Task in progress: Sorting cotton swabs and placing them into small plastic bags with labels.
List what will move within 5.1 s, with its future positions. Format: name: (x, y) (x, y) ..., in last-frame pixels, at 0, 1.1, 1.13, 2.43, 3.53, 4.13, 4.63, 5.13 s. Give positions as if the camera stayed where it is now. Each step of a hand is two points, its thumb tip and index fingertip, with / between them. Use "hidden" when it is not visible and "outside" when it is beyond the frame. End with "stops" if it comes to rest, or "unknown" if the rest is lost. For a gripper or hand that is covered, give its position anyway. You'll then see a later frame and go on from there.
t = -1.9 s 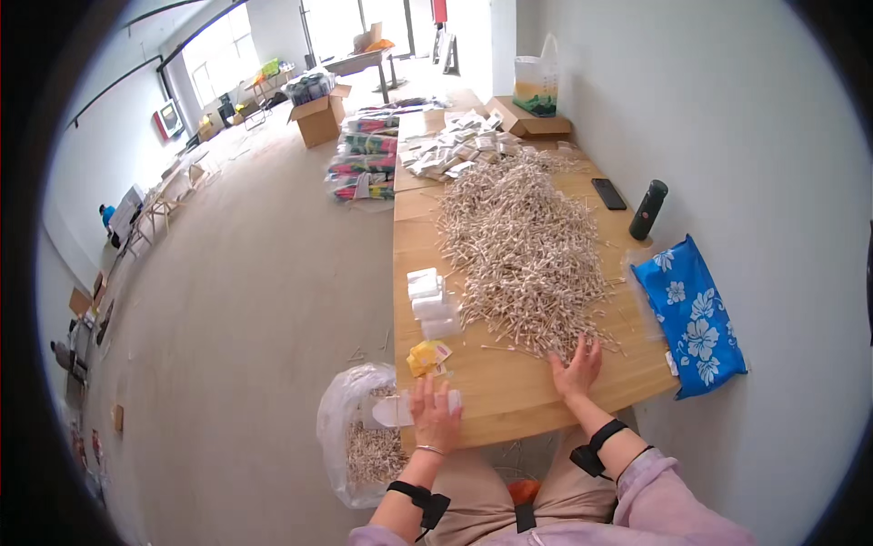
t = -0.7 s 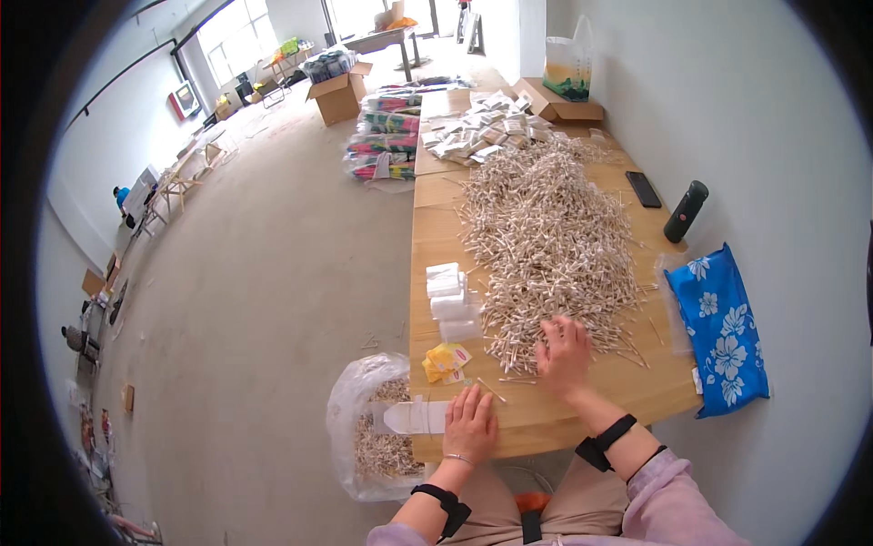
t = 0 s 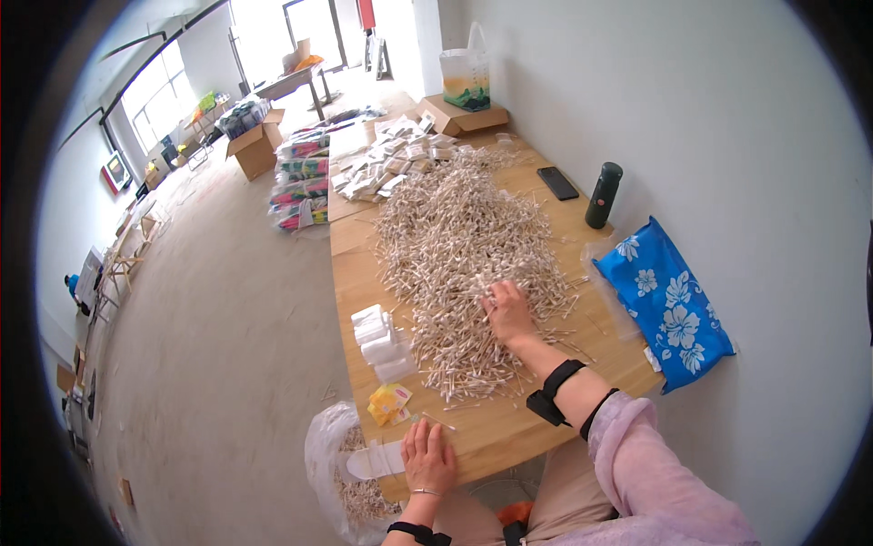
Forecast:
right hand: (485, 304)/(488, 292) (492, 251)/(501, 230) (501, 244)/(513, 225) (481, 325)/(486, 288) (392, 347)/(400, 344) (382, 367)/(377, 333) (566, 315)/(577, 305) (482, 381)/(483, 353)

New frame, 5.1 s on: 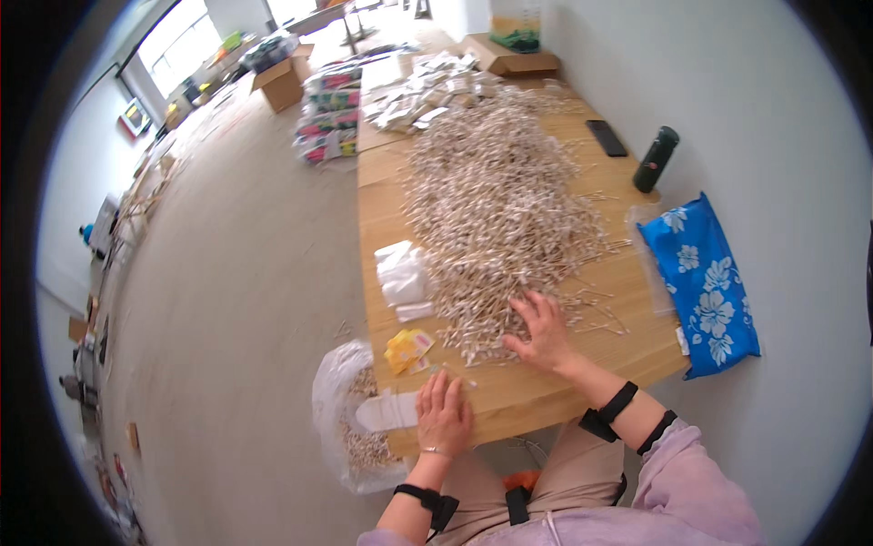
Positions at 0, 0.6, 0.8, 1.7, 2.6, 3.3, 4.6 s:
right hand: (512, 332)/(517, 302) (493, 355)/(486, 330) (503, 348)/(501, 323) (488, 389)/(483, 383) (529, 382)/(529, 373) (511, 381)/(509, 370) (494, 365)/(493, 358)

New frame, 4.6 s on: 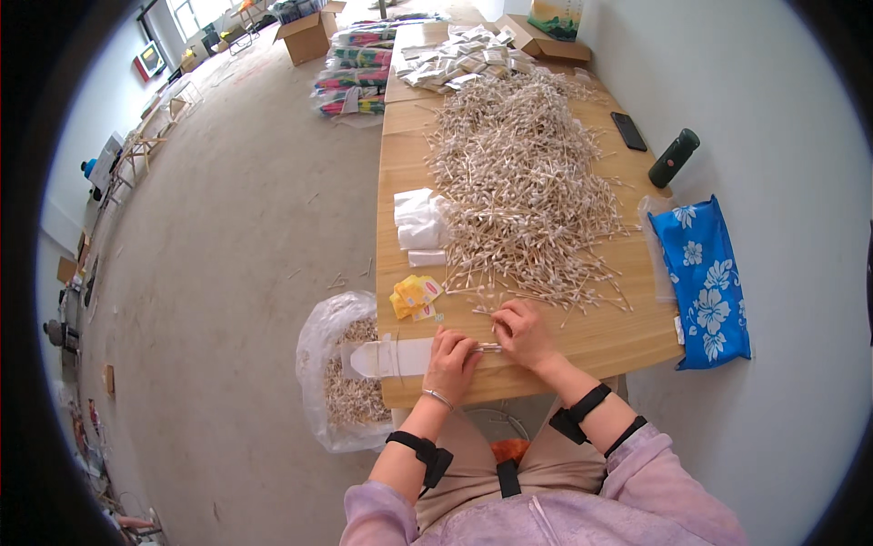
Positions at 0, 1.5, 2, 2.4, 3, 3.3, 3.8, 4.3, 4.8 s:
small bunch of cotton swabs: (486, 348) (458, 342) (485, 340) (485, 344) (477, 343) (475, 339) (455, 347) (459, 349) (474, 347)
left hand: (479, 354)/(474, 344) (476, 351)/(444, 316) (483, 359)/(473, 324) (485, 364)/(474, 329) (476, 357)/(460, 323) (472, 354)/(456, 325) (462, 354)/(451, 326) (454, 337)/(453, 333) (333, 383)/(330, 388)
right hand: (496, 325)/(496, 318) (460, 323)/(461, 321) (520, 317)/(517, 305) (501, 313)/(499, 308) (496, 319)/(493, 316) (492, 320)/(492, 316) (465, 332)/(467, 331) (468, 339)/(465, 333) (495, 312)/(498, 307)

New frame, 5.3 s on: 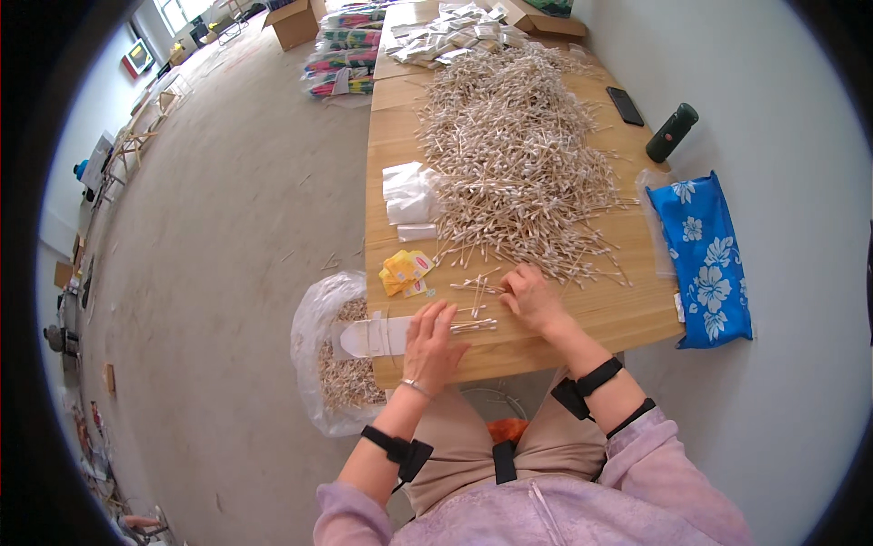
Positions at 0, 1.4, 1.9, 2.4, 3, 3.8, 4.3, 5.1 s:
left hand: (463, 341)/(450, 309) (467, 333)/(442, 292) (474, 332)/(460, 294) (452, 318)/(444, 286) (469, 341)/(464, 310) (455, 325)/(446, 296) (468, 327)/(463, 301) (464, 328)/(464, 306)
right hand: (505, 296)/(506, 289) (480, 299)/(475, 296) (500, 320)/(488, 305) (492, 316)/(502, 283) (490, 306)/(492, 277) (481, 304)/(478, 300) (510, 258)/(509, 254) (478, 259)/(484, 254)

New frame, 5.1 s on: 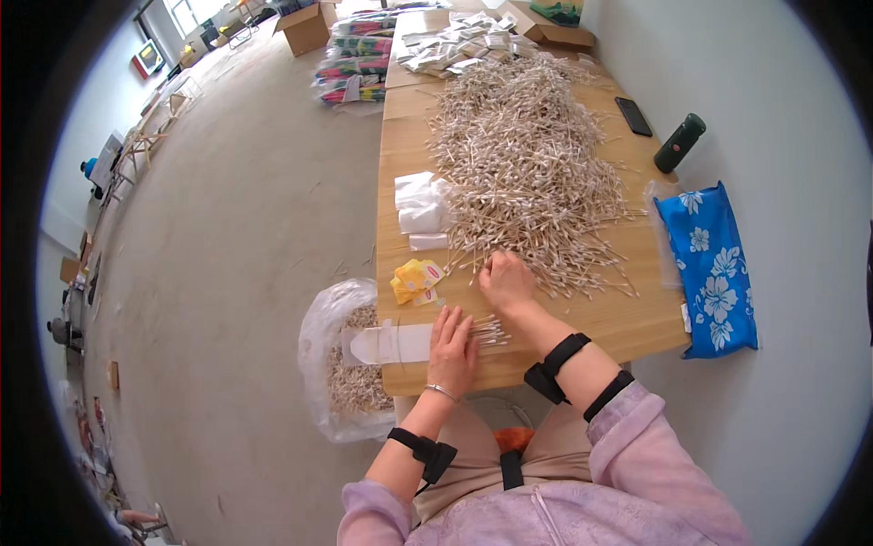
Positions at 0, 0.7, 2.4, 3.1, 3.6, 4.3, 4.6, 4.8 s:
small bunch of cotton swabs: (487, 332) (474, 334) (474, 332) (475, 329) (468, 333) (467, 331) (462, 333) (454, 335)
left hand: (468, 338)/(468, 317) (455, 314)/(450, 301) (426, 327)/(424, 310) (426, 326)/(424, 308) (425, 328)/(425, 309) (417, 318)/(419, 299) (423, 320)/(426, 302) unknown
right hand: (482, 271)/(488, 266) (486, 316)/(484, 311) (477, 354)/(497, 303) (487, 345)/(499, 299) (483, 338)/(499, 292) (490, 317)/(501, 285) (475, 319)/(477, 290) (471, 322)/(468, 296)

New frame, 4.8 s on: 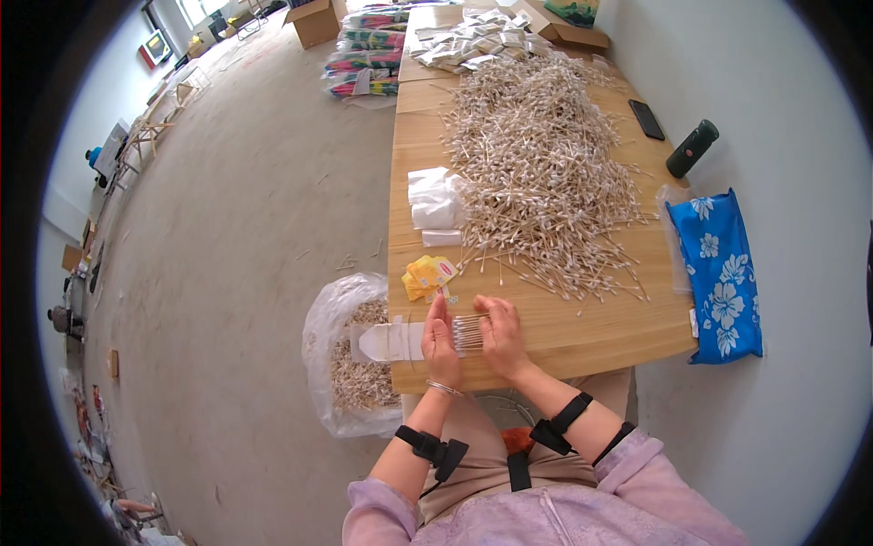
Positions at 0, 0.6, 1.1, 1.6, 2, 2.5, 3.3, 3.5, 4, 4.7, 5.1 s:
right hand: (487, 320)/(485, 293) (507, 316)/(508, 287) (464, 372)/(474, 320) (483, 339)/(491, 296) (486, 324)/(489, 292) (468, 371)/(489, 313) (473, 370)/(489, 313) unknown

